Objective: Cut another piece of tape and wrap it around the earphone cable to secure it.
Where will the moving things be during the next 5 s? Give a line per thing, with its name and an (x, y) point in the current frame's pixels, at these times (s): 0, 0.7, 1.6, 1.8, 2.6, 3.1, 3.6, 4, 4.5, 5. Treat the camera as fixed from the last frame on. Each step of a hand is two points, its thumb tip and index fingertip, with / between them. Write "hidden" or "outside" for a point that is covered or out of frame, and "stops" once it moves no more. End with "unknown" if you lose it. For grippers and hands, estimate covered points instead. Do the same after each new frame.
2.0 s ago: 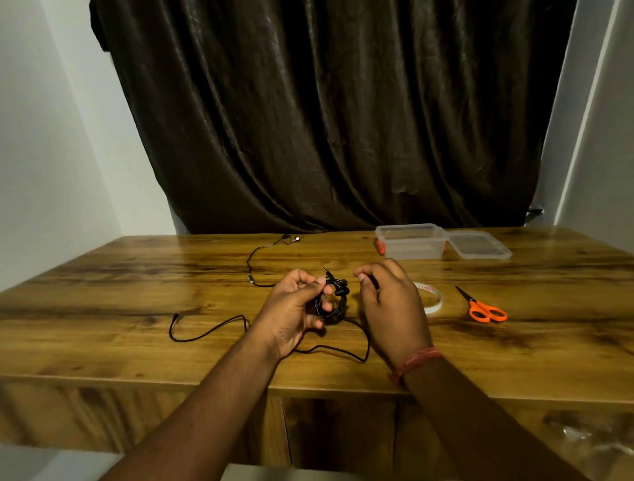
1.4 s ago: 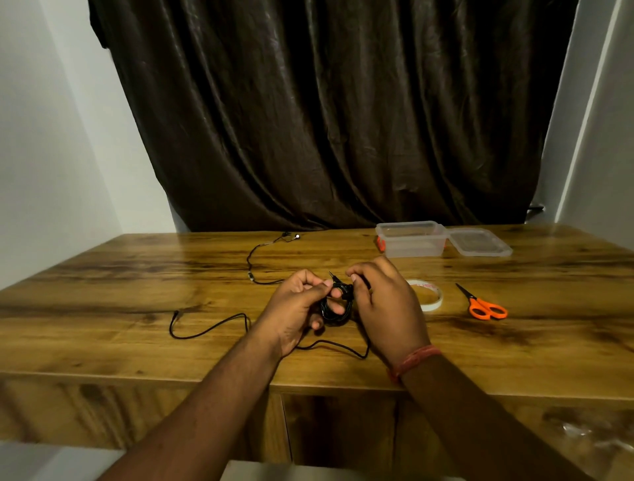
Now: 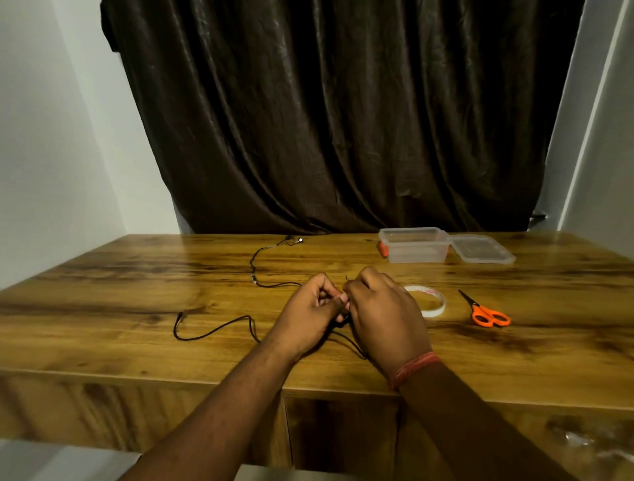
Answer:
black earphones: (341, 315) (335, 312) (340, 309) (340, 310) (344, 309) (347, 305) (350, 309) (355, 313) (361, 317) (347, 318)
right hand: (351, 301)/(350, 296) (341, 300)/(341, 295) (348, 290)/(342, 284) (346, 295)/(342, 290) (356, 292)/(349, 278) (362, 285)/(355, 279) (357, 298)/(344, 289) (362, 297)/(354, 285) (362, 297)/(354, 285) (346, 296)/(344, 282)

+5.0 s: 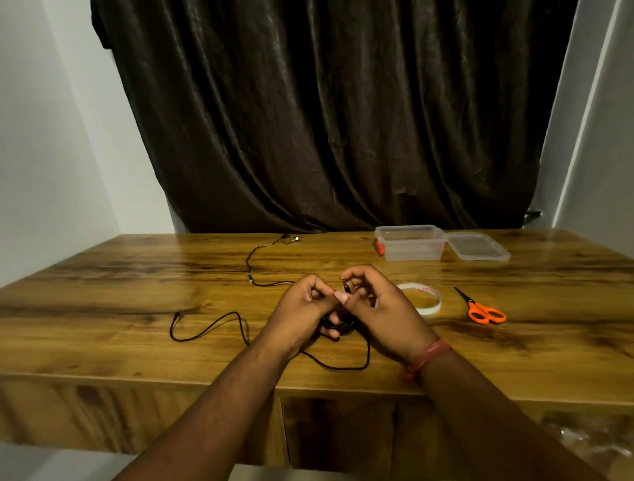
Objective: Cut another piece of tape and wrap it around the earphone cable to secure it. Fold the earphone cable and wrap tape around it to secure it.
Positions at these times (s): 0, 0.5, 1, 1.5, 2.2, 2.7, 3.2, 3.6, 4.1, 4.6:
black earphones: (343, 316) (349, 315) (349, 296) (347, 292) (350, 289) (353, 289) (348, 299) (348, 297) (342, 299) (342, 299)
black earphones with silver earbuds: (366, 363) (366, 363) (366, 363) (366, 363) (366, 363) (366, 363) (366, 363) (366, 363) (366, 363) (314, 347)
left hand: (342, 296)/(334, 296) (342, 295)/(342, 290) (335, 292)/(335, 280) (336, 286)/(333, 277) (345, 297)/(339, 279) (328, 289)/(326, 275) (317, 284)/(319, 274) (327, 284)/(329, 277) (223, 301)/(232, 290) (198, 334)/(192, 337)
right hand: (342, 294)/(340, 280) (350, 297)/(347, 280) (359, 287)/(357, 273) (360, 284)/(361, 278) (361, 283)/(362, 279) (364, 280)/(367, 275) (363, 284)/(363, 289) (368, 279)/(364, 281) (351, 273)/(350, 281) (344, 276)/(344, 287)

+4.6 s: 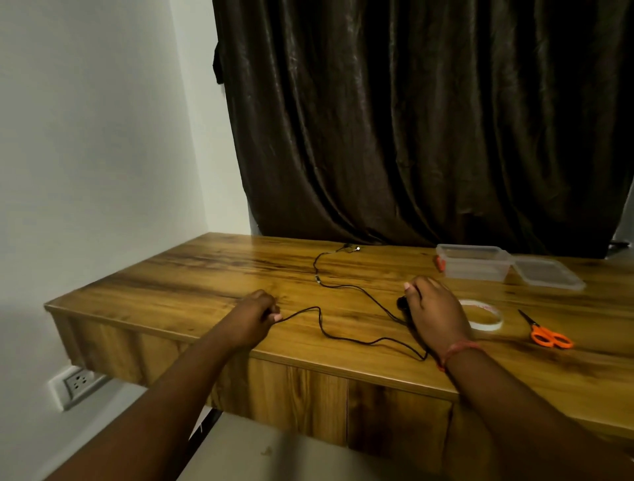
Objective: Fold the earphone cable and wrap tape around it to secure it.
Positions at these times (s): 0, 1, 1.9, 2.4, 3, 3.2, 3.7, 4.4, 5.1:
black earphones with silver earbuds: (381, 339) (390, 320) (415, 327) (391, 298) (371, 294) (370, 295) (395, 297) (377, 288) (373, 299)
left hand: (279, 318)/(274, 320) (382, 285)/(383, 299) (378, 288)/(389, 303) (385, 294)/(389, 305) (362, 273)/(369, 264) (361, 275)/(370, 267) (389, 297)/(402, 305) (378, 289)/(394, 282) (368, 281)/(381, 277)
right hand: (408, 284)/(407, 295) (409, 286)/(401, 282) (463, 268)/(454, 251) (399, 294)/(392, 292) (383, 314)/(378, 310) (377, 309)/(376, 309) (410, 290)/(399, 286) (393, 305)/(382, 297) (390, 300)/(380, 297)

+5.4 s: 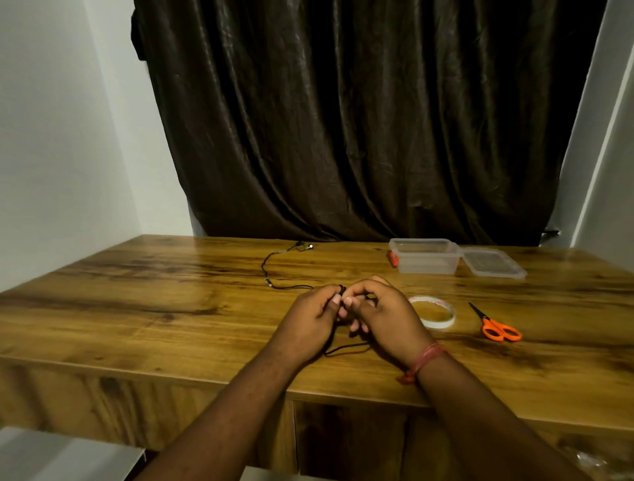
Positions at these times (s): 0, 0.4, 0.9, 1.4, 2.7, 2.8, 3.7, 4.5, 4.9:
black earphones with silver earbuds: (342, 296) (357, 320) (325, 287) (316, 288) (315, 288) (307, 284) (341, 305) (316, 289) (315, 284)
left hand: (339, 297)/(347, 308) (349, 308)/(356, 321) (325, 293)/(342, 283) (314, 286)/(325, 273) (314, 282)/(327, 269) (308, 278)/(316, 263) (339, 304)/(350, 319) (311, 279)/(325, 269) (318, 284)/(327, 273)
right hand: (350, 297)/(345, 301) (375, 289)/(373, 269) (338, 309)/(326, 302) (321, 320)/(323, 318) (320, 327)/(326, 328) (318, 329)/(330, 332) (350, 295)/(341, 297) (326, 322)/(333, 325) (330, 317)/(323, 312)

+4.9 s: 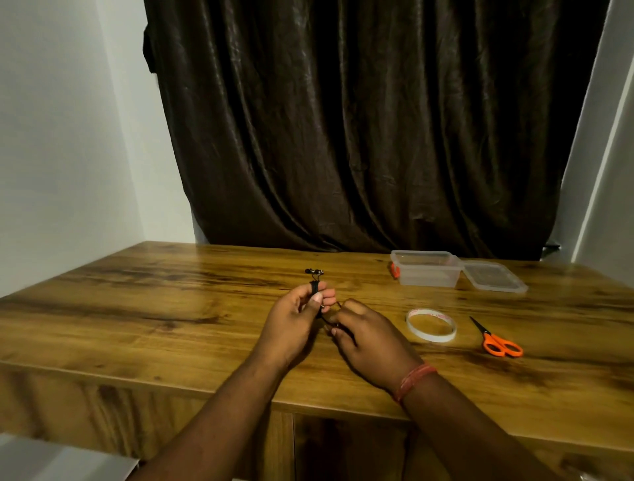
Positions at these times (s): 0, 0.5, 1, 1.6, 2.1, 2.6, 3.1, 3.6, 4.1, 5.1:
black earphones with silver earbuds: (317, 296) (335, 302) (335, 320) (327, 310) (312, 300) (328, 297) (337, 317) (328, 311) (316, 298) (330, 323)
left hand: (320, 295)/(328, 284) (337, 311)/(349, 314) (340, 319)/(350, 329) (326, 299)/(337, 304) (309, 287)/(321, 284) (336, 299)/(342, 307) (338, 308)/(348, 326) (323, 302)/(328, 309) (311, 291)/(328, 280) (336, 310)/(349, 321)
right hand: (331, 328)/(324, 324) (338, 314)/(333, 313) (348, 307)/(346, 305) (340, 326)/(326, 310) (327, 329)/(329, 329) (334, 322)/(329, 318) (349, 308)/(348, 309) (345, 306)/(343, 317) (327, 327)/(331, 328) (341, 319)/(337, 315)

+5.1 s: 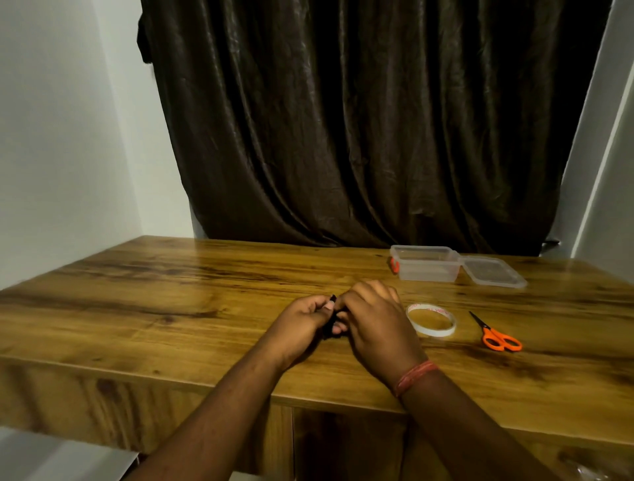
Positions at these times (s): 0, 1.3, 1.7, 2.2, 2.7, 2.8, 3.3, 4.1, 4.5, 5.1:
black earphones with silver earbuds: (330, 317) (330, 327) (331, 328) (338, 329) (342, 323) (343, 322) (342, 320) stops
left hand: (336, 304)/(349, 316) (336, 310)/(342, 323) (336, 310)/(344, 324) (338, 314)/(346, 323) (337, 315)/(336, 298) (338, 319)/(337, 298) (334, 310)/(334, 301) (338, 305)/(340, 303) (334, 304)/(336, 299) (331, 302)/(334, 296)
right hand: (341, 313)/(337, 310) (345, 305)/(341, 305) (347, 305)/(335, 302) (338, 311)/(336, 305) (348, 306)/(347, 307) (351, 303)/(351, 304) (351, 302)/(349, 300) (346, 304)/(345, 304) (347, 303)/(347, 298) (340, 307)/(342, 303)

